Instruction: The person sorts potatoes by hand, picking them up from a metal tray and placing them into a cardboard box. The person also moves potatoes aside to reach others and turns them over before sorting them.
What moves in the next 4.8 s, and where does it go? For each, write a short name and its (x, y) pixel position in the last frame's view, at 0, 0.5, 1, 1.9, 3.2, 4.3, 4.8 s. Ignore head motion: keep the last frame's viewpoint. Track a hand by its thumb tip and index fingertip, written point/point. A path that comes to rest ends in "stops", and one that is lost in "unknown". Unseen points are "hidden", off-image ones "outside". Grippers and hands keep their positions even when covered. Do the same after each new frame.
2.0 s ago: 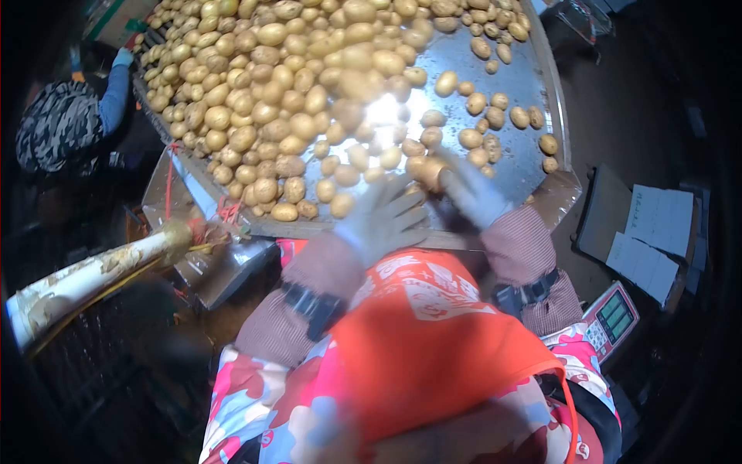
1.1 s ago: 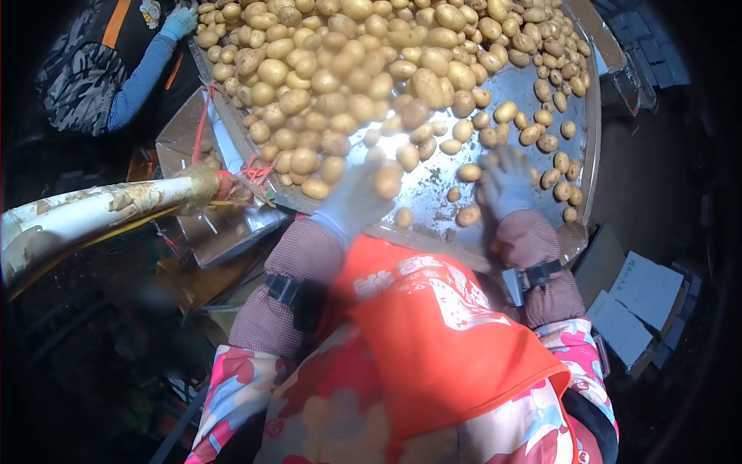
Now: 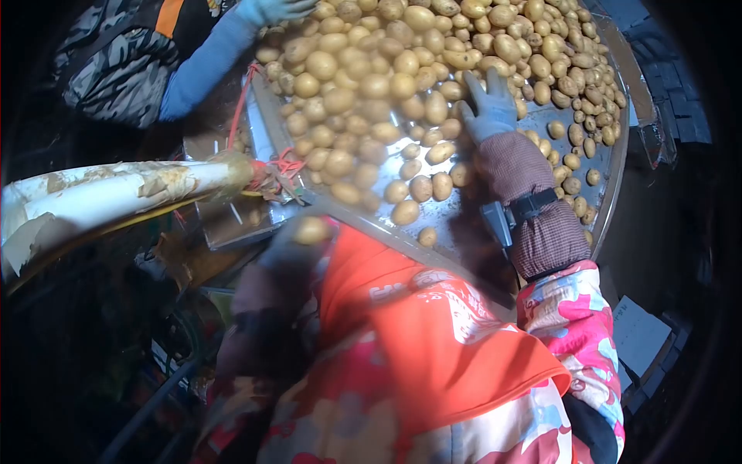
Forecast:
handful of large potatoes: (310, 231) (345, 240) hidden hidden (402, 213) (406, 201) (320, 274)
large oval potato: hidden hidden hidden hidden hidden (482, 54) (463, 206)
left hand: (326, 235)/(328, 214) (361, 243)/(358, 220) (331, 225)/(348, 222) (202, 212)/(215, 206) (411, 187)/(438, 188) (395, 188)/(407, 175) (326, 267)/(333, 245)
right hand: (465, 106)/(464, 73) (391, 231)/(381, 207) (438, 112)/(440, 91) (499, 206)/(497, 170) (491, 162)/(496, 141) (482, 63)/(483, 42) (478, 172)/(442, 179)

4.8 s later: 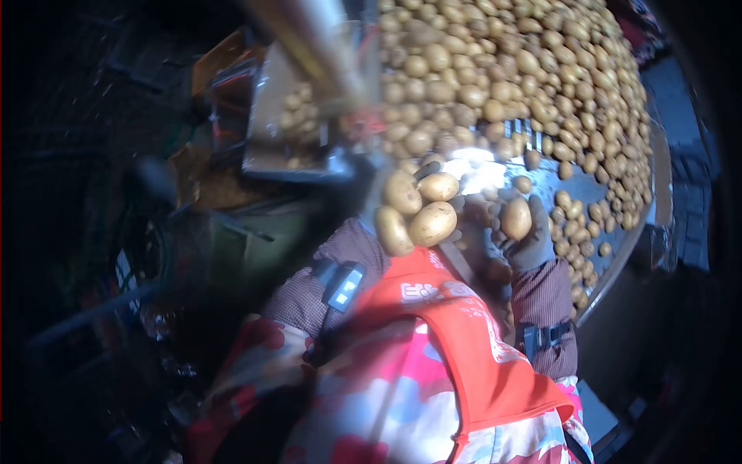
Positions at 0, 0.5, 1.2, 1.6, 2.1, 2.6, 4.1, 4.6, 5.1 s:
handful of large potatoes: (415, 211) (206, 134) hidden hidden hidden hidden hidden hidden hidden
large oval potato: (516, 218) (456, 262) (204, 110) hidden hidden hidden hidden hidden hidden
left hand: (425, 206)/(440, 189) (203, 134)/(207, 121) (225, 106)/(235, 106) (407, 193)/(414, 208) (453, 183)/(455, 205) (450, 176)/(453, 203) (342, 180)/(351, 184) (294, 111)/(320, 118) (470, 208)/(464, 217)
right hand: (539, 195)/(507, 190) (459, 245)/(447, 242) (402, 218)/(407, 196) (467, 268)/(483, 253) (548, 290)/(566, 281) (552, 265)/(562, 258) (336, 209)/(335, 181) (461, 212)/(475, 188) (572, 291)/(580, 283)

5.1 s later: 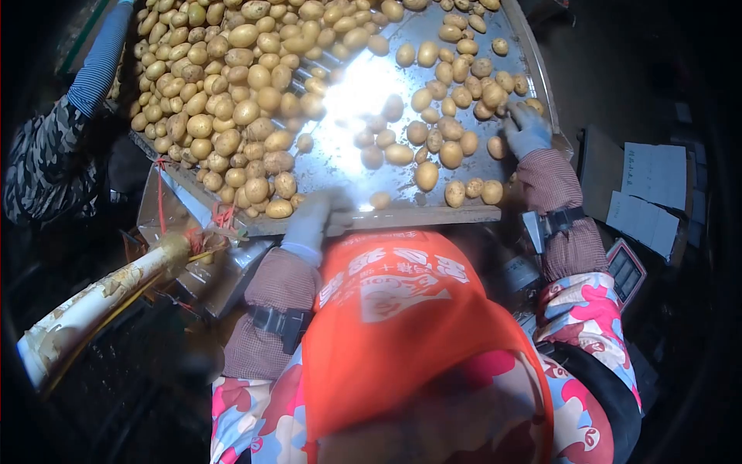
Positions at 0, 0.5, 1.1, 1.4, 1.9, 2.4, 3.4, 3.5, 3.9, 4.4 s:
handful of small potatoes: hidden hidden (347, 215) (325, 221) (334, 222) (351, 224) (298, 243) (296, 231) (313, 215) (302, 199)
left hand: (326, 190)/(340, 191) (365, 181)/(373, 184) (355, 190)/(357, 175) (325, 185)/(335, 178) (340, 182)/(350, 174) (343, 191)/(356, 206) (280, 216)/(299, 205) (274, 207)/(293, 194) (299, 196)/(316, 185) (291, 178)/(309, 165)
right hand: (506, 119)/(505, 104) (424, 154)/(414, 137) (433, 102)/(439, 72) (453, 111)/(447, 98) (447, 61)/(448, 58) (400, 139)/(403, 131) (291, 135)/(282, 125) (311, 166)/(295, 162) (315, 84)/(302, 72) (317, 121)/(309, 112)

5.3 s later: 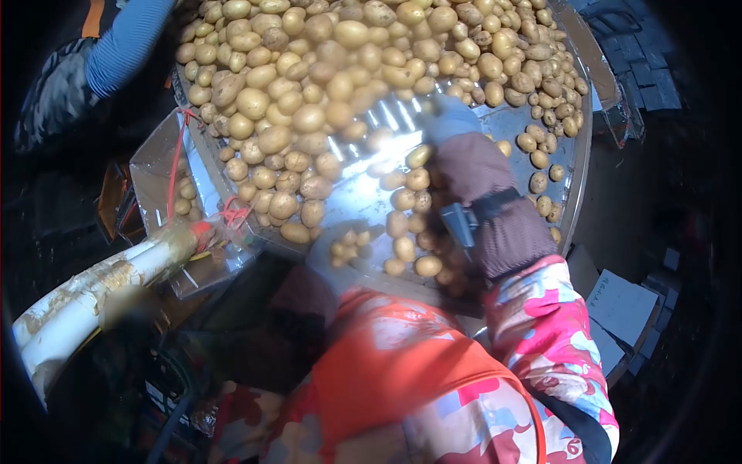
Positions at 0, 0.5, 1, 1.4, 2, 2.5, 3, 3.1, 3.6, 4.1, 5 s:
handful of small potatoes: (349, 247) (354, 225) (377, 220) (394, 216) (358, 278) (319, 306) (223, 364) (203, 378) hidden hidden hidden
left hand: (351, 229)/(357, 229) (366, 198)/(371, 185) (382, 170)/(382, 153) (396, 198)/(409, 194) (359, 273)/(368, 246) (314, 307)/(326, 276) (213, 360)/(214, 357) (194, 375)/(196, 376) (180, 337)/(181, 332) (256, 267)/(268, 266) (420, 176)/(419, 160)
right hand: (423, 115)/(430, 103) (499, 114)/(492, 111) (461, 108)/(467, 97) (465, 133)/(467, 115) (479, 100)/(487, 92) (473, 90)/(484, 85) (322, 269)/(316, 250) (257, 304)/(261, 290) (214, 345)/(198, 334) (374, 292)/(372, 269) (516, 218)/(516, 205)

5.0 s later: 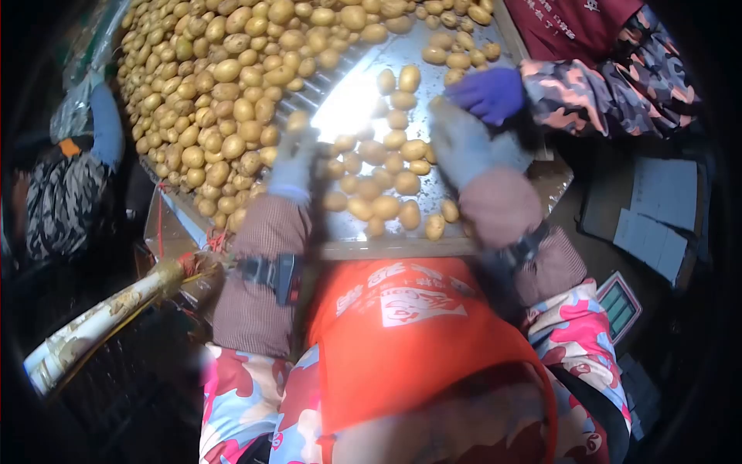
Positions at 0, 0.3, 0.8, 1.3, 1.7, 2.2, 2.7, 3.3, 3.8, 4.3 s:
elongated yellow potato: (297, 122) (325, 211) (287, 250) (287, 245) (287, 247) (286, 247) (280, 281) (299, 263) (224, 317) (229, 313)
large round yellow potato: hidden hidden hidden hidden hidden hidden hidden (323, 181) (250, 253) (213, 295)
left hand: (314, 142)/(313, 130) (322, 216)/(331, 187) (273, 220)/(297, 225) (278, 218)/(303, 218) (276, 221)/(300, 218) (278, 220)/(297, 213) (264, 242)/(289, 234) (307, 239)/(314, 218) (202, 296)/(214, 286) (200, 298)/(213, 285)
right hand: (435, 128)/(432, 116) (407, 130)/(403, 120) (390, 198)/(374, 181) (407, 124)/(411, 96) (473, 202)/(471, 181) (386, 164)/(375, 150) (370, 106)/(374, 82) (326, 174)/(326, 151) (316, 124)/(320, 97) (245, 150)/(228, 128)

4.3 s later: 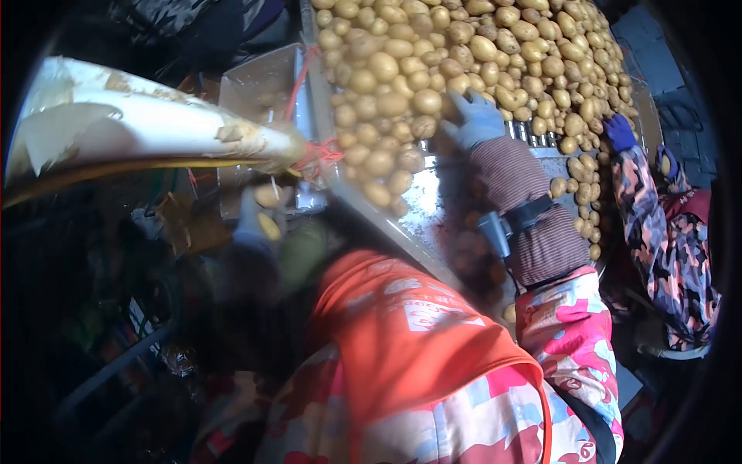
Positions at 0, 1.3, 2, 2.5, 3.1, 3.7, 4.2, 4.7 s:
elongated yellow potato: (269, 226) (246, 273) (292, 277) (346, 233) (350, 208) (367, 205) (365, 212) hidden
large round yellow potato: (268, 195) (247, 244) (297, 247) (357, 197) (378, 184) (394, 189) (396, 192) (337, 248)
left hand: (252, 187)/(272, 185) (230, 233)/(257, 228) (274, 231)/(313, 233) (337, 177)/(378, 187) (384, 184)/(394, 174) (404, 195)/(409, 183) (395, 181)/(406, 170) (294, 238)/(348, 237)
right hand: (449, 123)/(452, 91) (356, 121)/(341, 92) (357, 99)/(358, 91) (419, 131)/(425, 122) (424, 1)/outside outside (462, 13)/outside (445, 136)/(439, 126)

